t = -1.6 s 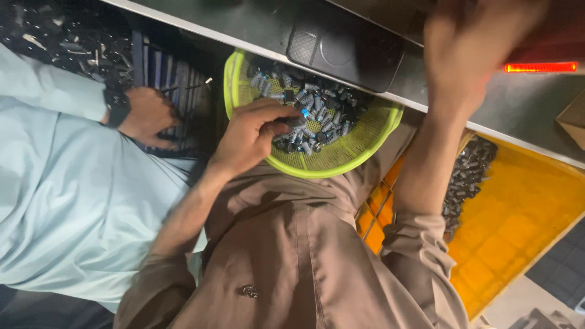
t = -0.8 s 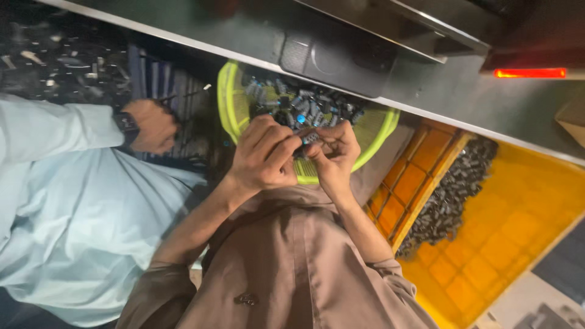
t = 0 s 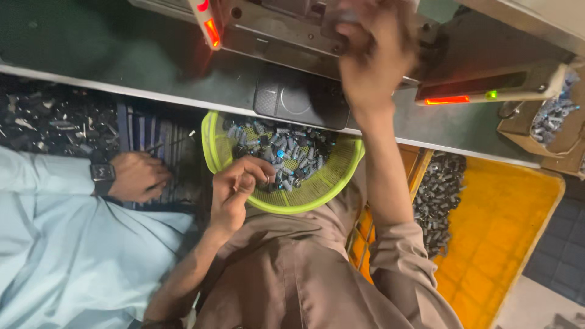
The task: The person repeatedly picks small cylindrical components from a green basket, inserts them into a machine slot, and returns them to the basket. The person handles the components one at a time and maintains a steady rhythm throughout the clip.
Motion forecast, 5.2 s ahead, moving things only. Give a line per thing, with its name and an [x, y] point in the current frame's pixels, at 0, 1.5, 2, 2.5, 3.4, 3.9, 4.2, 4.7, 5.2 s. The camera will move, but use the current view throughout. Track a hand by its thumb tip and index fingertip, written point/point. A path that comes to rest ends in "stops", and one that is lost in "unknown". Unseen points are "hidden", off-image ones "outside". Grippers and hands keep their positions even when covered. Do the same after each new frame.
small grey cylindrical component with blue end: hidden hidden hidden hidden [292, 169] [300, 158] [333, 121] [340, 23] [339, 24]
left hand: [249, 178]/[262, 182] [223, 184]/[219, 175] [224, 160]/[225, 152] [260, 146]/[260, 146] [279, 173]/[276, 166] [262, 179]/[260, 171] [243, 165]/[246, 161] [253, 172]/[260, 179] [275, 178]/[268, 163]
right hand: [360, 43]/[364, 29] [297, 159]/[303, 149] [359, 18]/[359, 20] unknown

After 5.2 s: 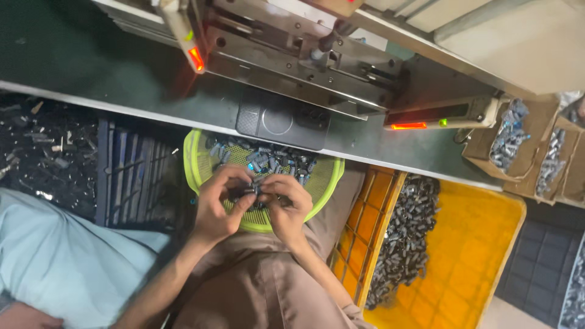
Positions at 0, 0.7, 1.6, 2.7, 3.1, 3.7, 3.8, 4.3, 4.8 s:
small grey cylindrical component with blue end: [258, 186] [280, 177] hidden hidden hidden hidden hidden hidden hidden
small grey cylindrical component with blue end: hidden hidden hidden [282, 188] [278, 185] [310, 115] [313, 70] [315, 52] hidden
left hand: [255, 195]/[248, 181] [220, 210]/[227, 205] [249, 178]/[249, 163] [276, 193]/[278, 179] [262, 186]/[267, 180] [234, 179]/[243, 173] [240, 180]/[245, 176] [226, 179]/[230, 182] [256, 184]/[256, 173]
right hand: [262, 192]/[266, 188] [279, 178]/[293, 171] unknown

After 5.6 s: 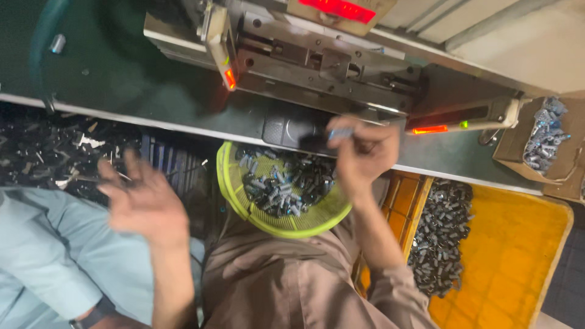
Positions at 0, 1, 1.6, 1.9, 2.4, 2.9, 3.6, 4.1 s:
small grey cylindrical component with blue end: hidden hidden hidden [290, 191] [293, 191] [296, 190] [348, 150] hidden
left hand: [111, 187]/[123, 161] [248, 177]/[244, 174] [290, 195]/[293, 171] [284, 195]/[284, 184] [277, 191]/[274, 179] [286, 195]/[286, 186] [106, 180]/[123, 162] [251, 176]/[257, 167]
right hand: [340, 129]/[360, 129] [283, 191]/[277, 182] [298, 193]/[300, 184] [298, 195]/[303, 183] [313, 191]/[309, 176] [312, 192]/[311, 189] [343, 149]/[365, 144] [351, 68]/[346, 71]

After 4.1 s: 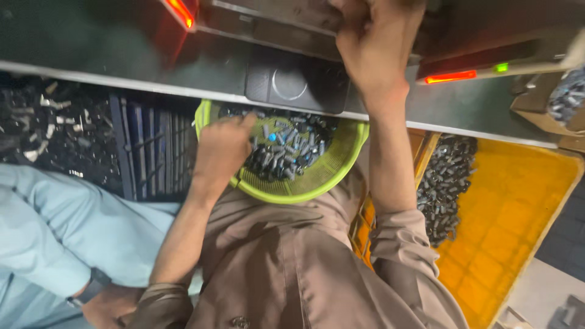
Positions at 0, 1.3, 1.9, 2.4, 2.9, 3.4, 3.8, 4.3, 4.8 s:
small grey cylindrical component with blue end: hidden [311, 156] [361, 39] outside outside hidden hidden hidden hidden
small grey cylindrical component with blue end: hidden hidden hidden hidden [277, 150] [301, 135] outside outside outside
left hand: [240, 138]/[247, 127] [293, 167]/[285, 162] [275, 157]/[269, 157] [258, 155]/[257, 140] [276, 156]/[272, 145] [224, 182]/[219, 176] [203, 141]/[220, 145] outside outside
right hand: outside/[346, 1] [307, 155]/[326, 149] [362, 50]/[377, 42] [342, 106]/[333, 88] [290, 156]/[293, 147] [305, 137]/[314, 132] [364, 6]/outside [324, 111]/[319, 116] [285, 174]/[282, 171]

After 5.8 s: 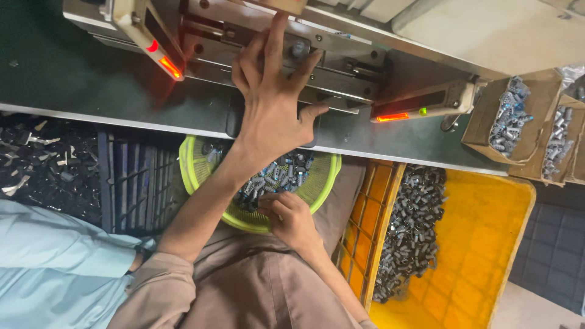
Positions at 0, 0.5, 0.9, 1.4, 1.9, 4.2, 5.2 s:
left hand: [321, 113]/[320, 59] [320, 106]/[314, 68] [305, 65]/[300, 62] [308, 73]/[309, 67] unknown
right hand: [264, 210]/[263, 206] [259, 209]/[259, 204] [265, 211]/[264, 207] [268, 210]/[266, 208] [269, 185]/[265, 172] [324, 70]/[321, 66] [262, 191]/[270, 183]

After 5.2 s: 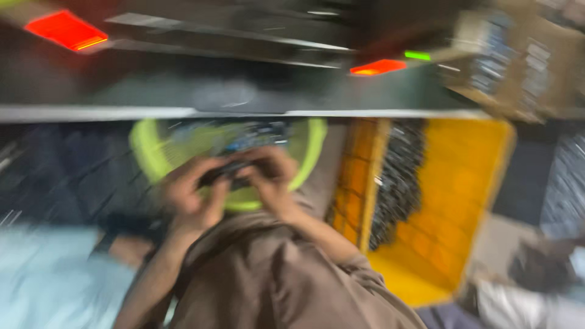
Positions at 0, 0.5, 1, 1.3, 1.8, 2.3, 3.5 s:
small grey cylindrical component with blue end: [234, 168] [269, 146] hidden hidden hidden hidden hidden
left hand: [221, 187]/[220, 175] [231, 192]/[228, 183] [180, 181]/[205, 182] [174, 179]/[199, 182] [223, 179]/[214, 167] [228, 178]/[220, 171] [221, 131]/[221, 135]
right hand: [242, 167]/[248, 157] [265, 152]/[272, 139] outside outside/[298, 2] [244, 165]/[247, 163] [251, 167]/[262, 159] [285, 7]/[282, 10]

